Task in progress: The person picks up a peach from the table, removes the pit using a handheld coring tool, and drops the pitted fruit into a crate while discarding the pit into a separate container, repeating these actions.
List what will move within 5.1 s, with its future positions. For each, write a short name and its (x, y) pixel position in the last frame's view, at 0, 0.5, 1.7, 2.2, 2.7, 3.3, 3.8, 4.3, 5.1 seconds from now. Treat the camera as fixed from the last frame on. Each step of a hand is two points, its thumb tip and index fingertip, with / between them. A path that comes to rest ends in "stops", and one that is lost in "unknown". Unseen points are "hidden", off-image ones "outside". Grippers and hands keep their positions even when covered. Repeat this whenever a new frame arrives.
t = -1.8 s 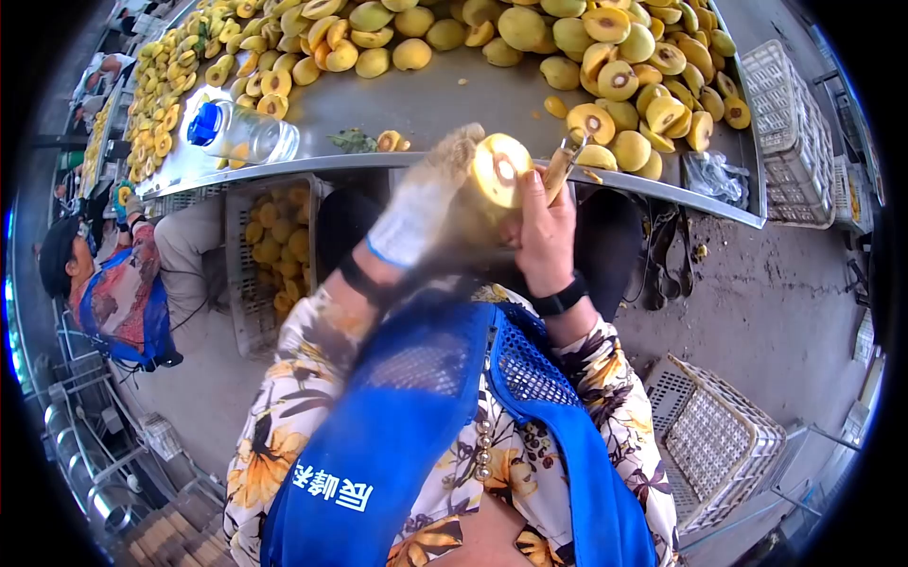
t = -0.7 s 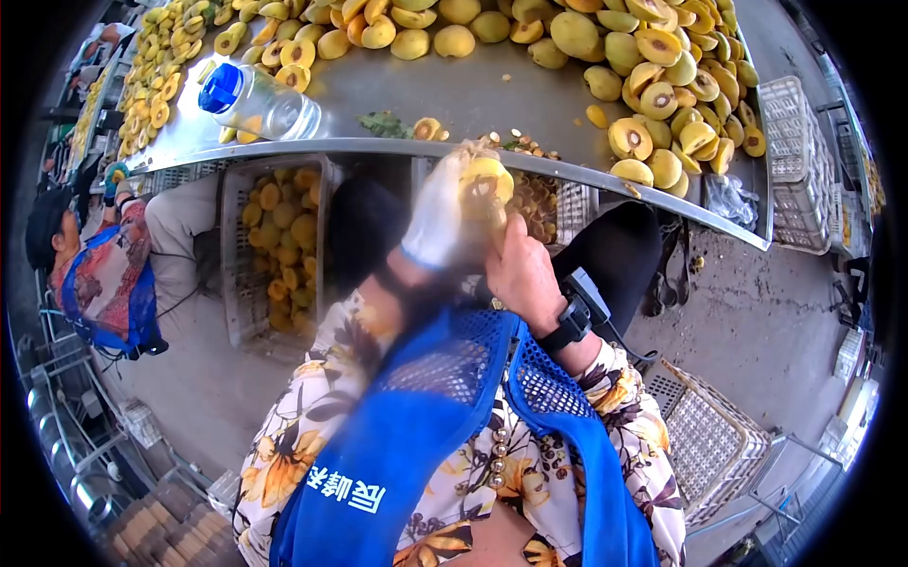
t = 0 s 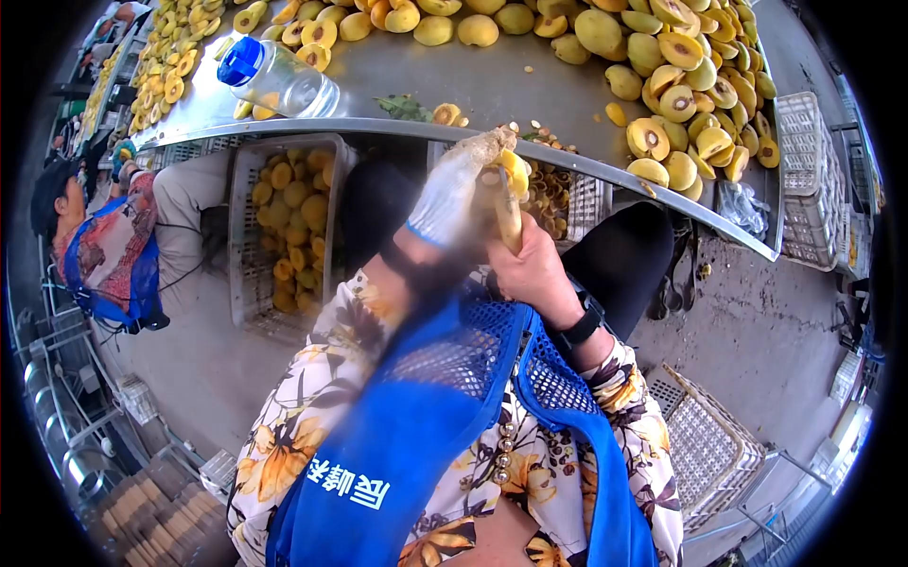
wooden-handled coring tool: (508, 213) (504, 218) (513, 213) (653, 225) (581, 146) (515, 197) (494, 207) (496, 215) (503, 221)
yellow peach half: (647, 139) (647, 139) (647, 139) (649, 130) (545, 144) (508, 159) (496, 171) (505, 179) (506, 178)
left hand: (490, 151)/(509, 143) (495, 150)/(511, 154) (467, 87)/(466, 68) (654, 127)/(640, 124) (524, 117)/(535, 115) (495, 146)/(494, 126) (480, 142)/(490, 132) (494, 149)/(508, 150) (502, 149)/(507, 151)
right hand: (493, 240)/(494, 221) (497, 242)/(500, 217) (505, 236)/(520, 228) (630, 227)/(635, 223) (554, 159)/(562, 151) (511, 232)/(528, 221) (486, 229)/(495, 210) (481, 243)/(488, 229) (487, 248)/(490, 233)

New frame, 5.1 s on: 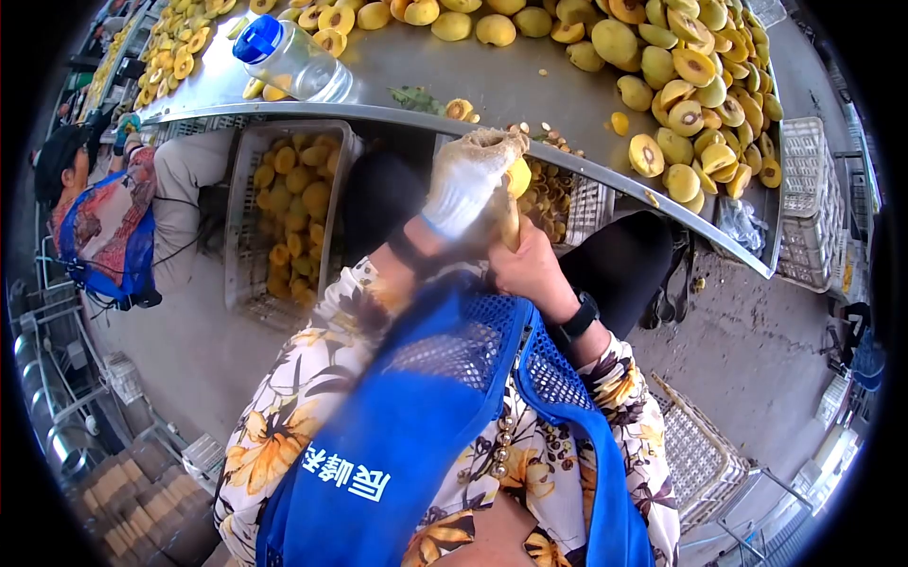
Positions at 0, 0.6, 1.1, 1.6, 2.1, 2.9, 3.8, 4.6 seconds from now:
wooden-handled coring tool: (509, 218) (501, 224) (491, 221) (515, 200) (613, 215) (669, 206) (552, 164) (500, 217)
yellow peach half: (516, 176) (511, 188) (483, 162) (393, 157) hidden hidden hidden hidden
yellow peach half: (645, 155) (645, 155) (645, 155) (645, 155) (645, 155) (642, 147) (518, 155) (484, 188)
left hand: (516, 147)/(519, 150) (505, 176)/(512, 157) (468, 132)/(491, 139) (369, 133)/(378, 130) (606, 125)/(600, 95) (643, 147)/(639, 124) (504, 128)/(509, 117) (512, 148)/(520, 159)
right hand: (492, 244)/(496, 230) (483, 252)/(485, 243) (476, 248)/(475, 233) (498, 223)/(502, 215) (588, 225)/(598, 211) (646, 204)/(649, 200) (536, 174)/(539, 169) (499, 235)/(508, 221)

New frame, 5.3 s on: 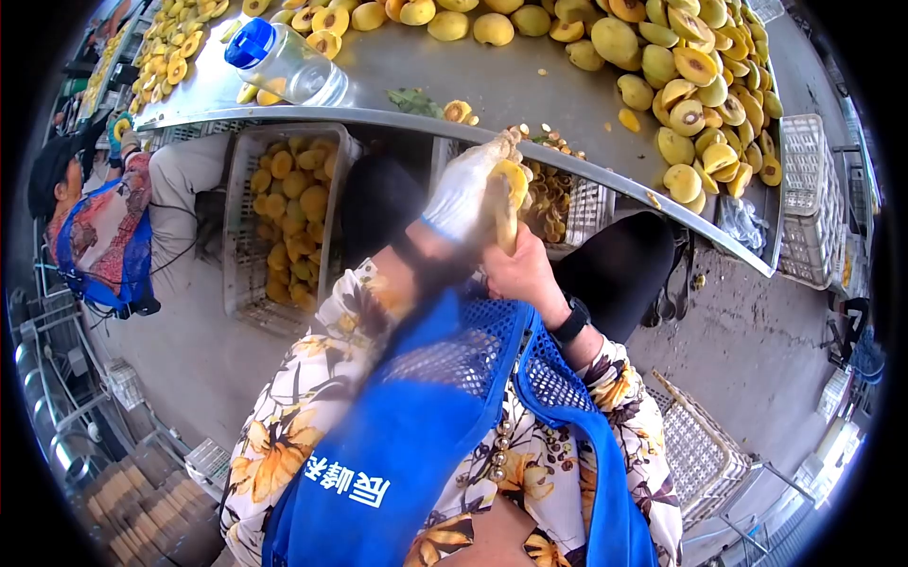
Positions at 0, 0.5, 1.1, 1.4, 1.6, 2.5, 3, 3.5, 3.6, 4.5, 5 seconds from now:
wooden-handled coring tool: (505, 221) (508, 221) (508, 230) (500, 228) (504, 225) (600, 278) (580, 223) (532, 213) (529, 214) (517, 228) (519, 223)
yellow peach half: (682, 183) (682, 183) (682, 183) (682, 183) (682, 183) (613, 161) (545, 146) (525, 170) (523, 172) (521, 185) (518, 184)
left hand: (503, 143)/(521, 149) (515, 143)/(520, 160) (508, 148)/(518, 167) (506, 148)/(519, 166) (475, 135)/(497, 147) (698, 198)/(691, 177) (566, 155)/(563, 124) (527, 169)/(530, 149) (528, 170)/(531, 154) (527, 161)/(529, 157) (510, 154)/(523, 154)
right hand: (486, 244)/(486, 237) (488, 246)/(488, 236) (492, 250)/(493, 239) (482, 259)/(479, 247) (484, 259)/(477, 246) (584, 284)/(589, 275) (568, 242)/(581, 230) (522, 243)/(538, 231) (520, 245)/(536, 232) (512, 253)/(524, 237) (530, 249)/(537, 229)

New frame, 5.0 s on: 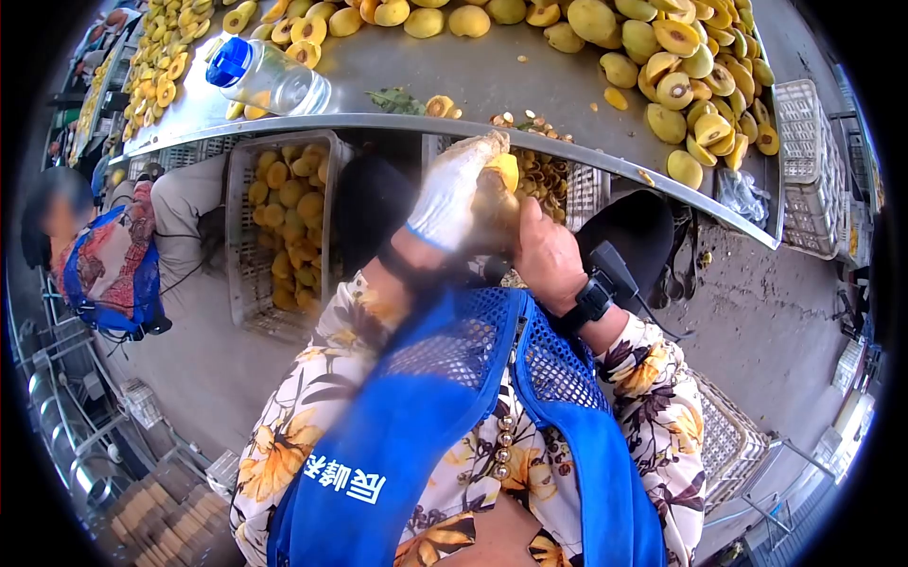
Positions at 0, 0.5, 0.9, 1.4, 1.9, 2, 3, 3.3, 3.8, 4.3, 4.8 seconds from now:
wooden-handled coring tool: (506, 213) (496, 215) (493, 203) (553, 159) (496, 190) (497, 190) (498, 205) (506, 209) (496, 220) (490, 220) (530, 180)
yellow peach half: (501, 173) (494, 174) (486, 164) (507, 163) (478, 162) (479, 161) (499, 173) (508, 167) (503, 183) (502, 179) (449, 156)
left hand: (488, 144)/(502, 142) (494, 146)/(500, 148) (463, 130)/(479, 133) (486, 146)/(492, 119) (464, 142)/(470, 115) (473, 145)/(469, 117) (487, 145)/(502, 147) (496, 152)/(502, 134) (502, 150)/(516, 154) (495, 154)/(498, 147) (418, 113)/(448, 113)
right hand: (520, 237)/(525, 217) (492, 241)/(500, 221) (499, 229)/(509, 216) (516, 171)/(517, 173) (490, 215)/(507, 208) (491, 218)/(508, 208) (501, 237)/(513, 218) (495, 232)/(501, 216) (480, 243)/(482, 234) (467, 252)/(465, 240) (494, 203)/(502, 195)

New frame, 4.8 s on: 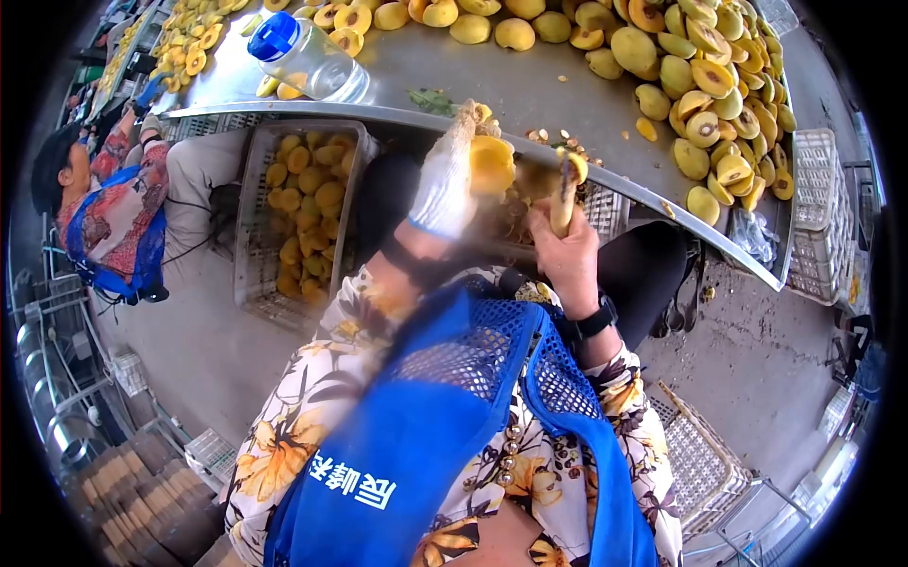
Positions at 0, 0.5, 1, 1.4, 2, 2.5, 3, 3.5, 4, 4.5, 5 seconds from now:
wooden-handled coring tool: (563, 198) (569, 167) (528, 190) (536, 203) (550, 177) (525, 199) (513, 223) (512, 223) (508, 228) (507, 228) (503, 234)
yellow peach half: (488, 164) (409, 168) (343, 176) hidden hidden hidden hidden hidden hidden hidden hidden
yellow peach half: (515, 35) (515, 35) (515, 35) (517, 32) (503, 100) (515, 161) (510, 179) (512, 175) (514, 184) (514, 183) (520, 198)
left hand: (465, 118)/(492, 122) (544, 169)/(538, 154) (336, 147)/(347, 151) (520, 38)/(509, 18) (480, 66)/(503, 69) (508, 147)/(506, 129) (505, 151)/(521, 154) (507, 147)/(514, 144) (515, 152)/(523, 159) (511, 159)/(520, 162) (510, 164)/(526, 169)
right hand: (526, 216)/(534, 210) (547, 181)/(560, 183) (524, 206)/(542, 213) (533, 228)/(548, 222) (541, 202)/(557, 194) (517, 234)/(535, 231) (512, 250)/(521, 241) (505, 251)/(513, 240) (498, 253)/(509, 244) (493, 258)/(487, 249) (488, 271)/(489, 267)

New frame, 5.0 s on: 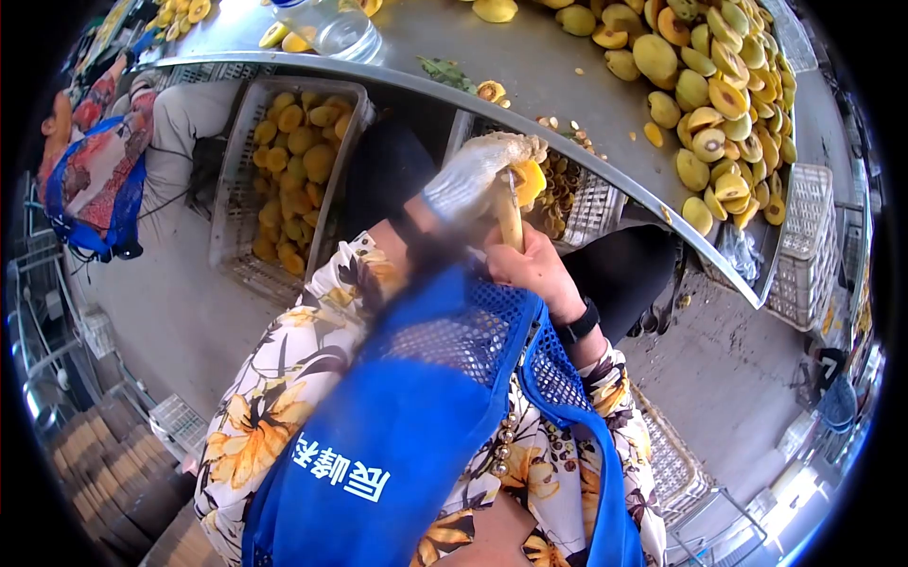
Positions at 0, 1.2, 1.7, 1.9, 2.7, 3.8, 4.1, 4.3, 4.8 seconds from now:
wooden-handled coring tool: (509, 215) (530, 207) (550, 190) (596, 176) (549, 174) (535, 202) (519, 211) stops
yellow peach half: (495, 9) hidden hidden (535, 78) (536, 167) (549, 160) (530, 167) (535, 175) hidden
yellow peach half: hidden outside (460, 1) (470, 6) stops
left hand: (528, 146)/(542, 154) (522, 17)/outside (522, 43)/(512, 38) (541, 62)/(547, 60) (549, 162)/(554, 146) (538, 150)/(553, 122) (527, 134)/(539, 134) (537, 135)/(546, 143) (363, 75)/(352, 86)
right hand: (490, 252)/(491, 247) (516, 230)/(519, 226) (537, 213)/(539, 209) (569, 190)/(583, 174) (539, 189)/(548, 179) (517, 222)/(525, 216) (498, 233)/(503, 225) (496, 237)/(496, 232) (504, 238)/(510, 237)

